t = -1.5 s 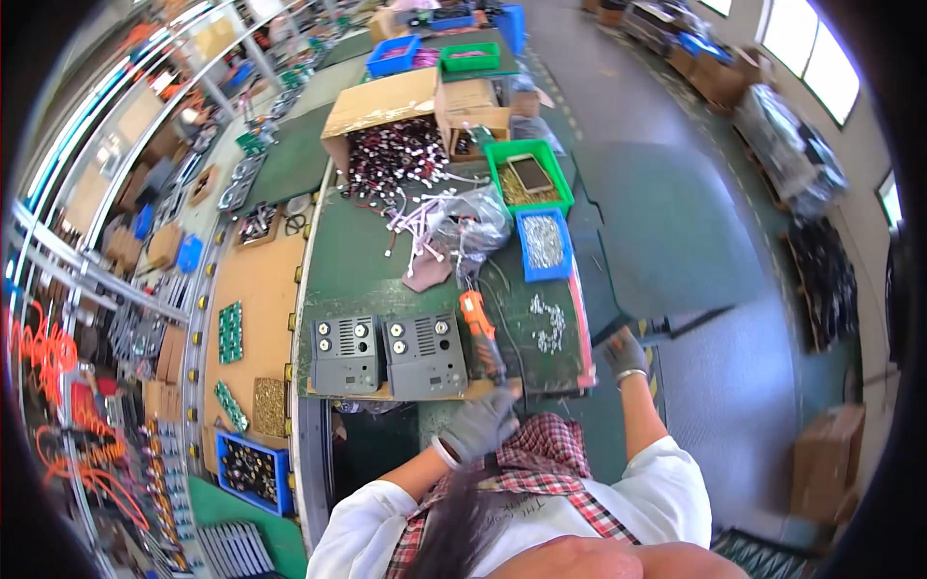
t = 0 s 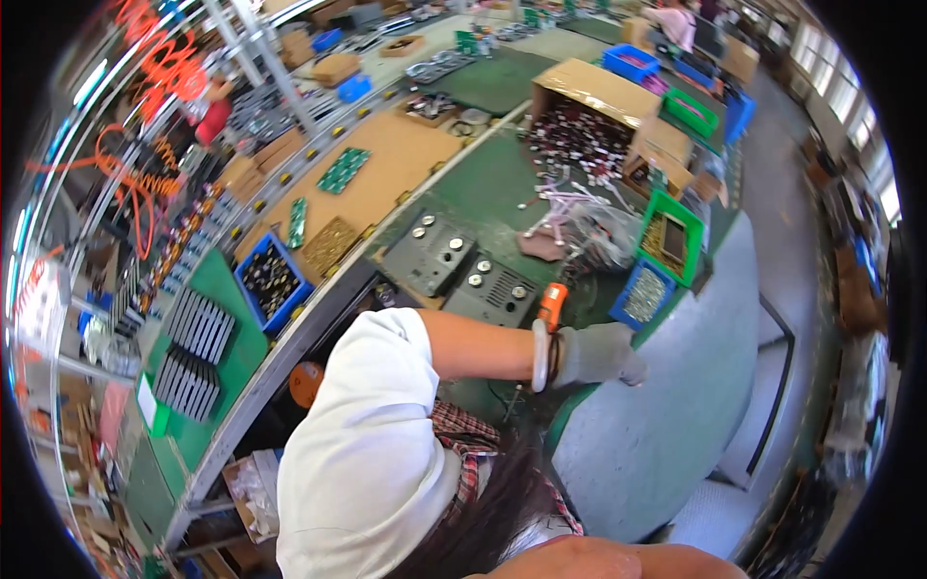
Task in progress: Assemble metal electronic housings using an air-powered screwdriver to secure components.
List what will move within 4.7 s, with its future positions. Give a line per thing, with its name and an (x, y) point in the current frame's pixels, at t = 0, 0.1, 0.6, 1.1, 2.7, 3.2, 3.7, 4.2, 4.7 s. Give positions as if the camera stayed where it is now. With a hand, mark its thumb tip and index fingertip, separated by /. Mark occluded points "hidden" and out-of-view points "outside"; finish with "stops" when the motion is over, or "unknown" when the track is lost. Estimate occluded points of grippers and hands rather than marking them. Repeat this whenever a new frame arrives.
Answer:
large dark green work board: (669, 394) (625, 388) (238, 249) (302, 172) (148, 275) stops
black air screwdriver with orange hose: hidden hidden hidden hidden hidden (182, 158) (152, 162) (147, 251) (179, 334)
gray housing panel with terminals: (168, 376) (168, 376) (168, 376) (168, 376) (168, 376) (168, 376) (168, 376) (168, 376) (225, 357)
left hand: (637, 381)/(625, 373) (624, 377)/(611, 361) (297, 254)/(318, 226) (276, 254)/(284, 262) (184, 428)/(184, 431) (240, 437)/(231, 430) (212, 423)/(220, 424) (168, 386)/(175, 395) (170, 385)/(175, 389)

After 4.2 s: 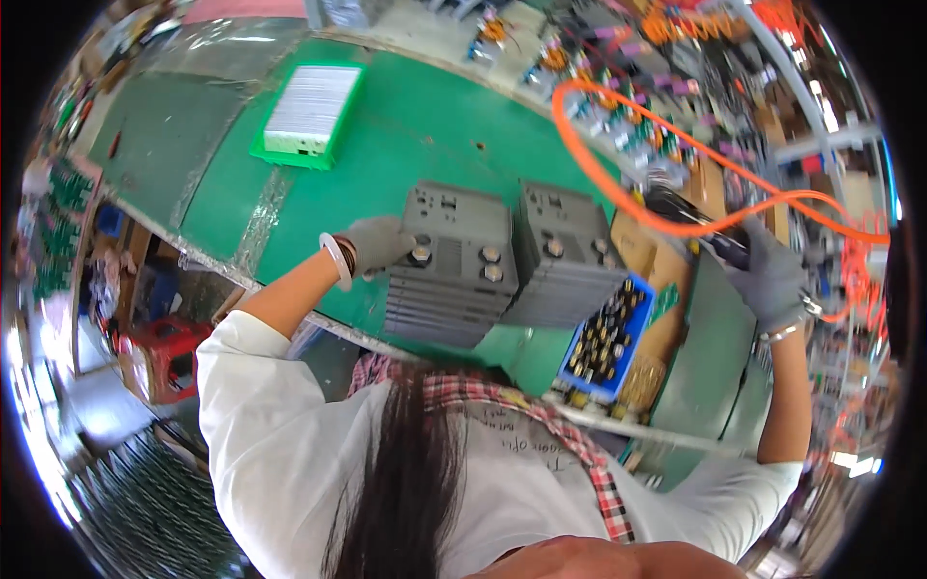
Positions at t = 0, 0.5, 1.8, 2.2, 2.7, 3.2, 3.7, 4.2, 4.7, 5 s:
black air screwdriver with orange hose: (713, 234) (562, 318) (546, 357) (548, 360) (523, 337) (504, 323) (518, 317) (549, 331) stops
gray housing panel with terminals: (458, 236) (465, 245) (463, 258) (463, 260) (458, 255) (466, 253) (468, 216) (340, 237) stops
gray housing panel with terminals: hidden hidden hidden hidden hidden hidden (449, 297) (449, 297) (460, 269) (459, 270)
left hand: (412, 240)/(399, 251) (418, 244)/(407, 238) (429, 244)/(432, 253) (428, 252)/(436, 252) (430, 248)/(441, 254) (442, 265)/(443, 257) (414, 249)/(430, 223) (312, 241)/(302, 235) (402, 277)/(402, 271) (400, 277)/(402, 272)
right hand: (734, 257)/(743, 223) (545, 339)/(555, 333) (550, 402)/(556, 371) (546, 405)/(552, 374) (527, 383)/(530, 340) (506, 370)/(510, 338) (521, 368)/(523, 318) (545, 374)/(560, 349) (535, 367)/(554, 339) (539, 366)/(555, 339)

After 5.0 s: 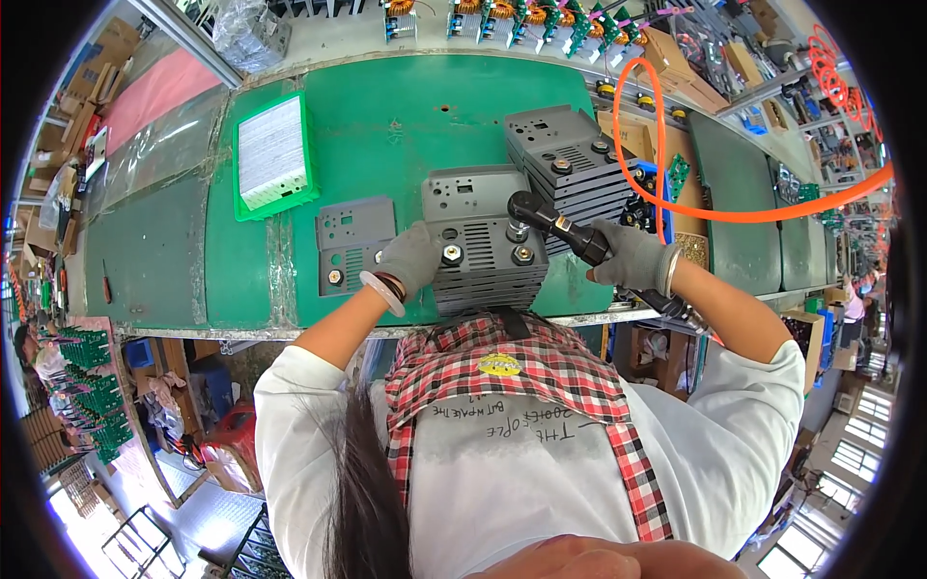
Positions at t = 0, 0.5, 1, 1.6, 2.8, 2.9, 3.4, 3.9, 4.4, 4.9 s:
black air screwdriver with orange hose: (582, 240) (594, 278) (595, 289) (554, 271) (557, 262) (582, 248) (590, 258) (593, 260) (576, 253) (586, 259)
gray housing panel with terminals: (481, 221) (485, 225) (482, 225) (476, 222) (426, 184) (362, 195) (360, 247) (355, 245) stops
left hand: (429, 255)/(429, 249) (452, 242)/(443, 232) (447, 237)/(452, 237) (450, 244)/(456, 242) (391, 219)/(391, 206) (327, 215)/(334, 202) (321, 254)/(316, 243) (386, 300)/(384, 260) (438, 266)/(424, 253) (444, 263)/(435, 257)
right hand: (595, 277)/(596, 246) (615, 312)/(613, 279) (604, 324)/(606, 292) (566, 308)/(560, 267) (568, 310)/(554, 260) (583, 292)/(578, 246) (594, 296)/(594, 260) (598, 291)/(606, 266) (592, 291)/(590, 264) (592, 295)/(595, 266)

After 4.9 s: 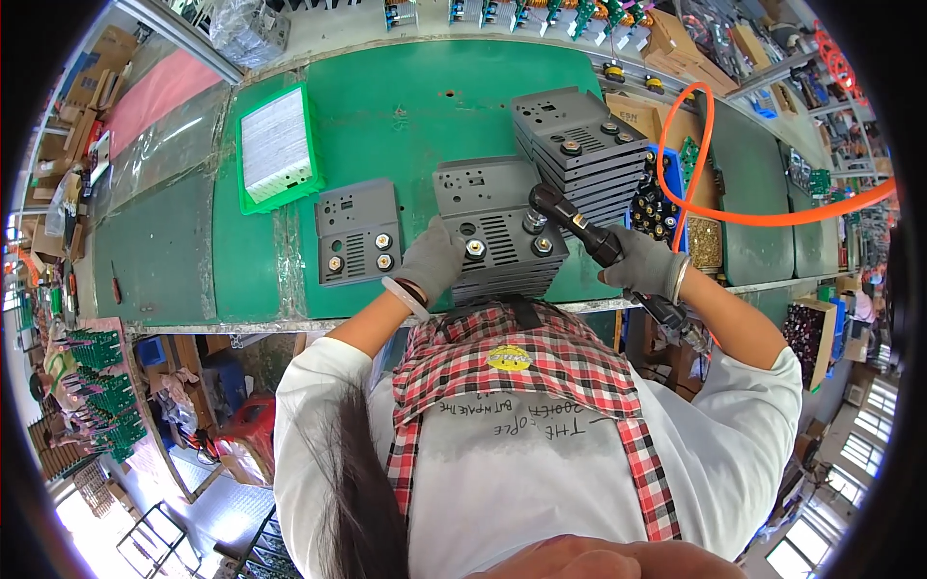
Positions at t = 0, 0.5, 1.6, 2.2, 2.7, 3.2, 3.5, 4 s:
black air screwdriver with orange hose: (598, 243) (611, 269) (557, 271) (554, 272) (583, 258) (596, 258) stops
gray housing panel with terminals: (495, 217) (493, 215) (494, 212) (497, 208) (373, 199) (362, 233) stops
left hand: (454, 249)/(445, 244) (455, 244)/(447, 240) (476, 258)/(473, 242) (473, 237)/(477, 232) (340, 231)/(344, 220) (324, 244)/(319, 234) (424, 229)/(414, 225) (454, 251)/(438, 249)
right hand: (606, 280)/(608, 250) (622, 304)/(622, 272) (571, 307)/(562, 258) (572, 312)/(559, 270) (593, 301)/(584, 256) (598, 297)/(601, 262) (602, 284)/(604, 257) (611, 291)/(605, 256)

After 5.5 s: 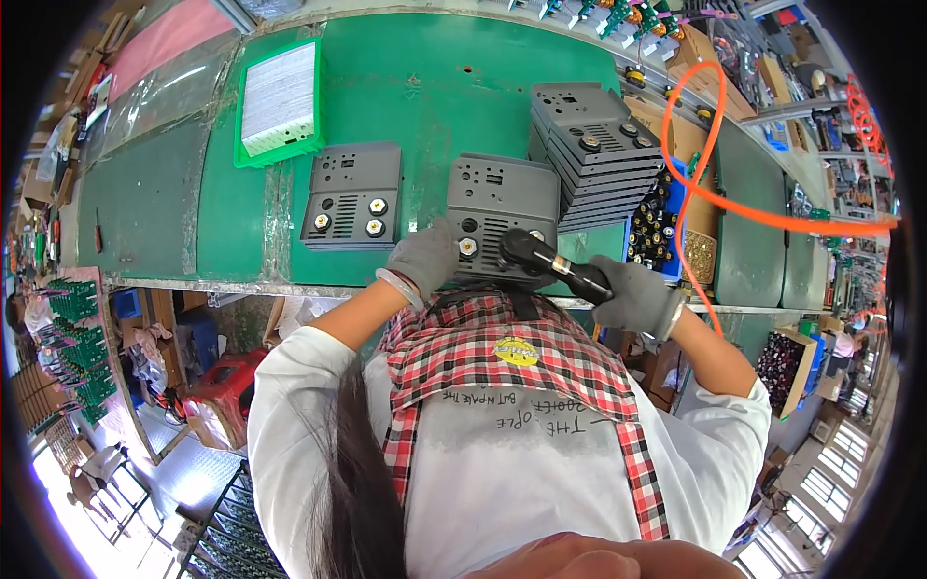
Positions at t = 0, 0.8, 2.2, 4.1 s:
black air screwdriver with orange hose: (582, 278) (543, 262) (595, 264) (577, 258)
gray housing panel with terminals: (501, 214) (504, 207) (351, 194) (352, 192)
left hand: (449, 242)/(434, 236) (453, 242)/(446, 239) (372, 247)/(374, 207) (449, 225)/(456, 214)
right hand: (599, 315)/(590, 277) (564, 299)/(553, 256) (604, 300)/(606, 255) (573, 287)/(582, 258)

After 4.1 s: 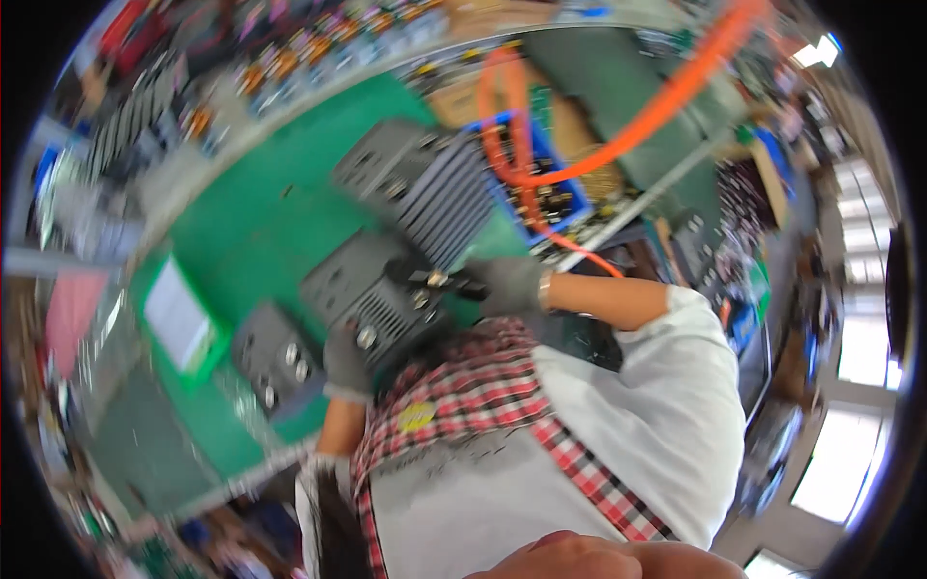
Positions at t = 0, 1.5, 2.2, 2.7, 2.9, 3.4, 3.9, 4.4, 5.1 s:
black air screwdriver with orange hose: (461, 285) (482, 281) (493, 292) (454, 317) (454, 316) (451, 318) (476, 288) (484, 280) (476, 287)
gray housing panel with terminals: (371, 297) (379, 298) (377, 298) (375, 293) (375, 292) (382, 283) (282, 357) (280, 356) (281, 365)
left hand: (358, 333)/(356, 320) (362, 319)/(360, 309) (362, 324)/(365, 317) (366, 323)/(371, 316) (368, 321)/(370, 310) (362, 317)/(364, 314) (260, 384)/(260, 384) (262, 389)/(259, 393) (370, 337)/(361, 342)
right hand: (473, 312)/(468, 279) (506, 307)/(492, 274) (510, 320)/(496, 281) (480, 342)/(456, 301) (480, 340)/(456, 301) (479, 341)/(454, 303) (496, 315)/(482, 288) (498, 311)/(488, 280) (505, 305)/(493, 277)

